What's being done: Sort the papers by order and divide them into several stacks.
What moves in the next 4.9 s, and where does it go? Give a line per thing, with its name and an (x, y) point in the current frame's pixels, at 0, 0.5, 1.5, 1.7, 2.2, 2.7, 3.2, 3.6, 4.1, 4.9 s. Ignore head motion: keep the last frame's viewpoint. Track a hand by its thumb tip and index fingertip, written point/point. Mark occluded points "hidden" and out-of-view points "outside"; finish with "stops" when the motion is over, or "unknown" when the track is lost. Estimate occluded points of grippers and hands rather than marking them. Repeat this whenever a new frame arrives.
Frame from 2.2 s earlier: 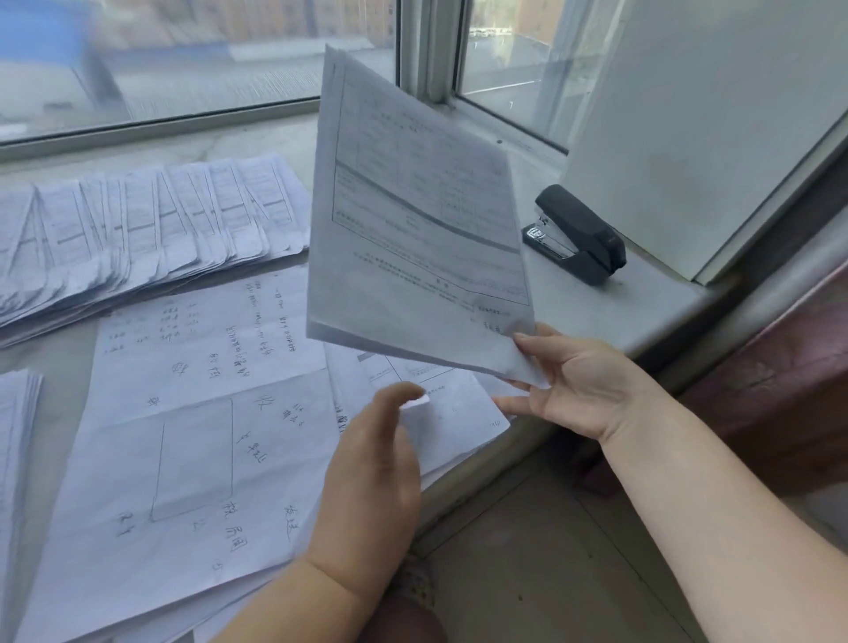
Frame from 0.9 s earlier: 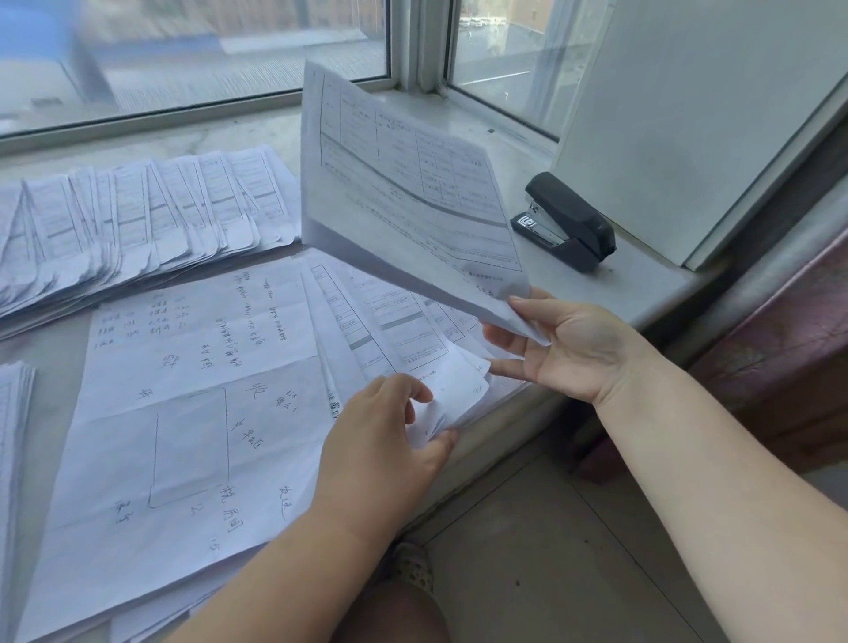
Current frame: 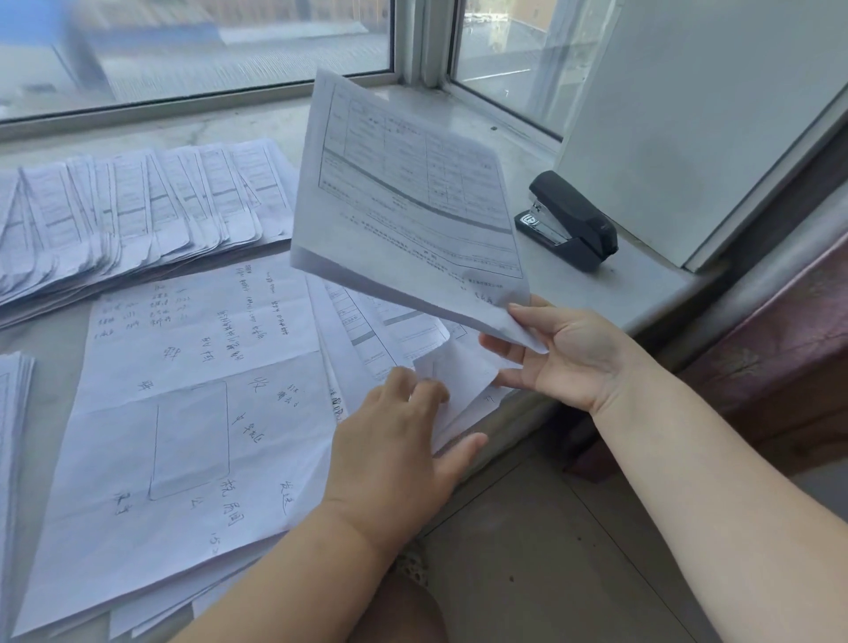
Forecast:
stapled printed form set: (408, 212) (403, 202) (551, 188) (499, 239) (440, 215) (400, 169) (404, 189) (432, 244) (413, 131) (397, 346)
left hand: (478, 428)/(446, 398) (395, 443)/(383, 343) (356, 455)/(406, 375) (370, 454)/(412, 378) (359, 506)/(395, 428) (389, 497)/(384, 434) (389, 444)/(393, 417) (353, 408)/(359, 397) (344, 425)/(369, 387) (330, 398)/(324, 334)
right hand: (497, 309)/(476, 290) (490, 310)/(481, 296) (558, 306)/(545, 296) (508, 334)/(499, 321) (506, 321)/(491, 304) (480, 283)/(470, 271) (489, 293)/(484, 283) (507, 352)/(499, 346) (498, 278)/(485, 256) (445, 373)/(446, 385)

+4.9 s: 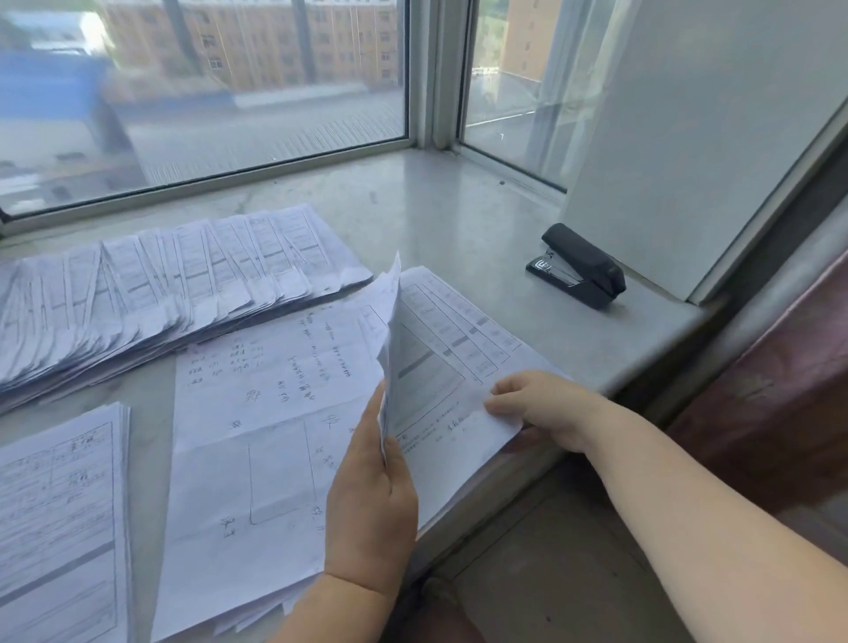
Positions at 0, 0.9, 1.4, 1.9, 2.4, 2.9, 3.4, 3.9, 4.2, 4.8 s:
stapled printed form set: (444, 384) (483, 406) hidden hidden hidden hidden hidden hidden hidden hidden
stapled printed form set: (60, 544) (60, 544) (60, 544) (60, 544) (60, 544) (78, 576) (85, 571) (90, 567) (83, 570) (95, 560)
left hand: (392, 432)/(385, 377) (392, 478)/(451, 394) (368, 621)/(370, 510) outside outside outside outside outside outside outside
right hand: (482, 406)/(485, 417) (571, 367)/(567, 380) (416, 512)/(409, 517) outside outside outside outside outside outside (32, 621)/outside

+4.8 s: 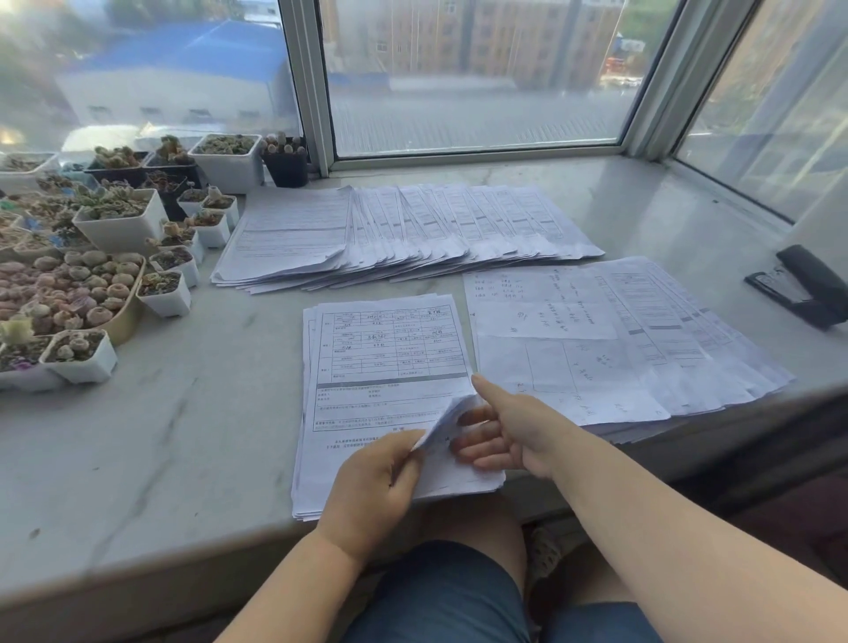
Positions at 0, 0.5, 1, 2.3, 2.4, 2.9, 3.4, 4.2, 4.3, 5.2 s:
stapled printed form set: (390, 391) (457, 254) (823, 219) (648, 267) (648, 261) (764, 284) (673, 358) (682, 348) (682, 347) (678, 335)
left hand: (417, 458)/(441, 446) (488, 412)/(466, 359) (733, 403)/(718, 364) (700, 403)/(695, 360) (676, 402)/(682, 356) (628, 348)/(619, 339) (637, 367)/(636, 325) (635, 369)/(632, 330) (639, 364)/(634, 337) (684, 381)/(681, 385)
right hand: (461, 383)/(456, 427) (540, 345)/(535, 332) (840, 306)/(829, 287) (719, 341)/(695, 325) (720, 340)/(695, 325) (847, 333)/(831, 317) (729, 365)/(725, 370) (717, 342)/(751, 356) (713, 343)/(748, 356) (699, 360)/(700, 356)

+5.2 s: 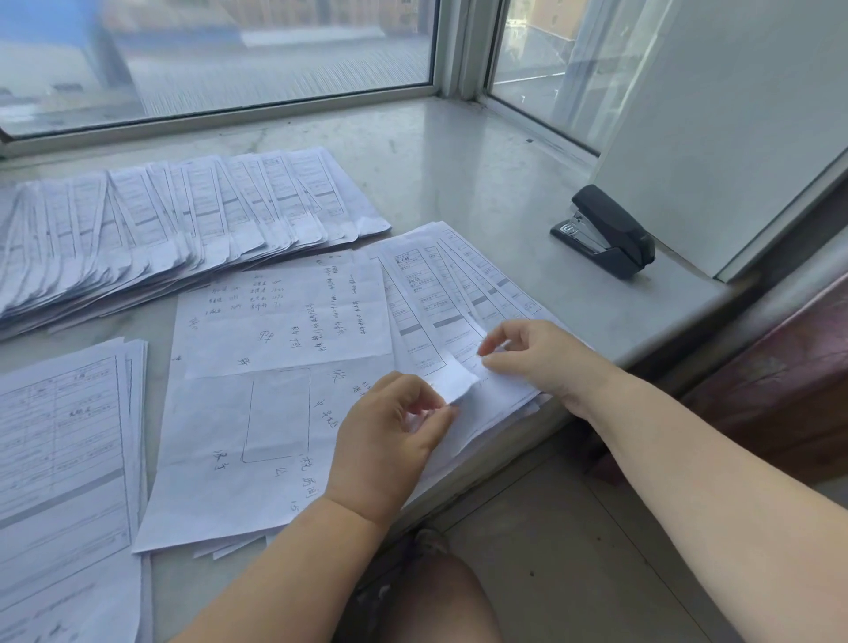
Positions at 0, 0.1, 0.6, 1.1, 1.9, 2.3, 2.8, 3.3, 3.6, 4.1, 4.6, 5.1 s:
stapled printed form set: (64, 491) (64, 491) (64, 491) (64, 491) (64, 491) (64, 491) (64, 491) (64, 491) (64, 491) (52, 514) (40, 520) (37, 524)
left hand: (448, 406)/(439, 419) (454, 408)/(440, 428) (458, 407)/(440, 434) (469, 430)/(443, 406) (405, 386)/(390, 356) (420, 435)/(435, 348) (388, 441)/(380, 362) outside outside outside outside outside
right hand: (480, 361)/(478, 358) (467, 358)/(474, 384) (464, 381)/(475, 395) (455, 390)/(475, 396) (461, 378)/(473, 395) (491, 380)/(468, 375) (555, 303)/(548, 298) outside (158, 609)/(151, 622) outside outside outside/(83, 624)

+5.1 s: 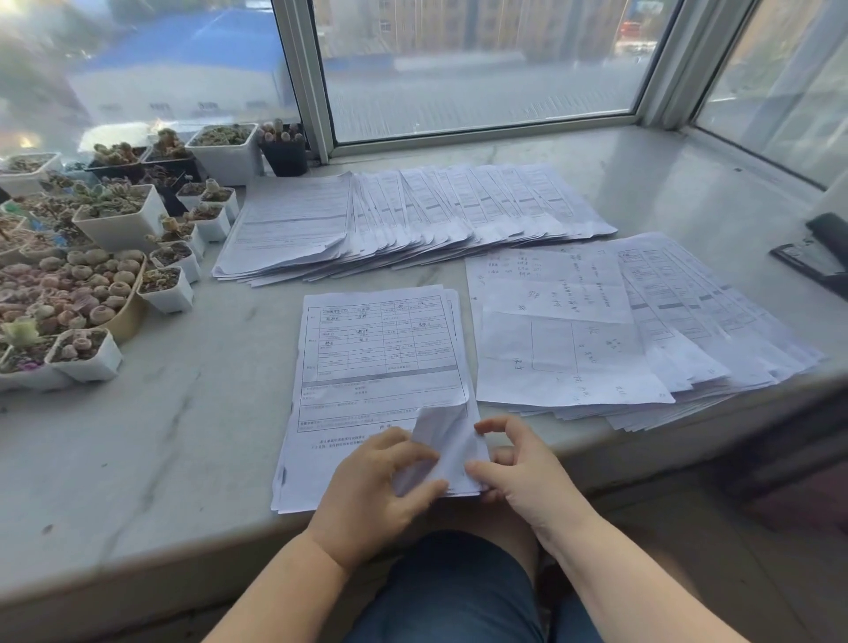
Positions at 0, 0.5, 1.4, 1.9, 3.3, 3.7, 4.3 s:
stapled printed form set: (378, 387) (378, 385) (378, 383) (380, 383) (564, 106) (468, 149) (429, 166)
left hand: (447, 481)/(442, 463) (417, 453)/(409, 466) (411, 440)/(399, 459) (425, 468)/(422, 441) (421, 220)/(418, 198) (430, 246)/(415, 220) (430, 241)/(426, 233)
right hand: (465, 468)/(472, 429) (453, 441)/(463, 459) (456, 429)/(463, 456) (448, 417)/(447, 426) (557, 162)/(557, 156) (473, 196)/(472, 191) (451, 205)/(451, 198)

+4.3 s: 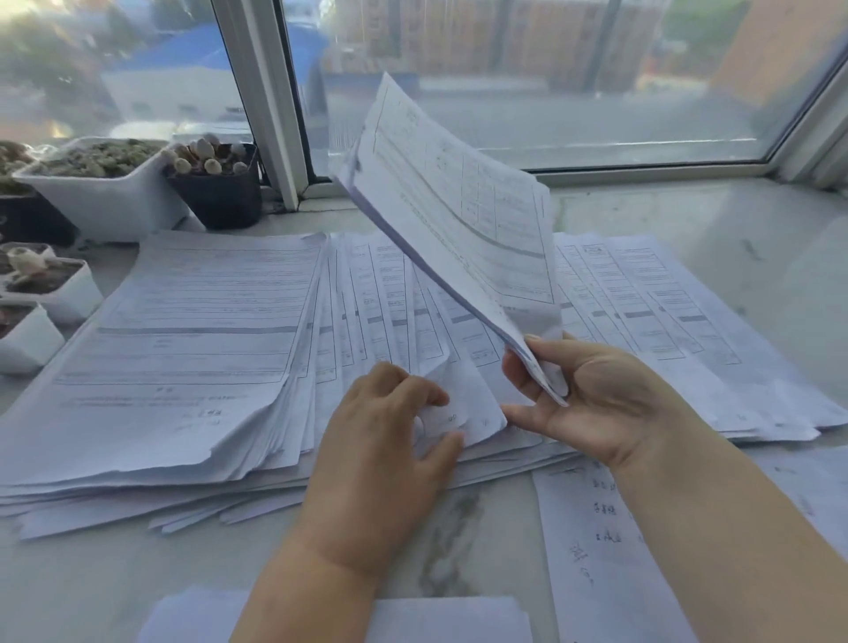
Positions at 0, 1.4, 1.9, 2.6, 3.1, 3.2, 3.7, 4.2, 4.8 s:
stapled printed form set: (461, 232) (469, 218) (439, 193) (403, 215) (539, 196) (610, 194) (426, 292) (410, 347) (423, 357)
left hand: (459, 428)/(452, 405) (435, 391)/(445, 401) (455, 434)/(436, 369) (396, 399)/(425, 394) (399, 420)/(395, 321) (372, 418)/(366, 300) (192, 392)/(216, 426) (314, 437)/(388, 375) (447, 409)/(426, 347)
right hand: (511, 345)/(511, 331) (524, 341)/(511, 316) (510, 325)/(497, 303) (479, 338)/(473, 318) (564, 317)/(571, 288) (639, 304)/(650, 274) (548, 342)/(536, 323) (472, 393)/(451, 383) (448, 391)/(454, 400)

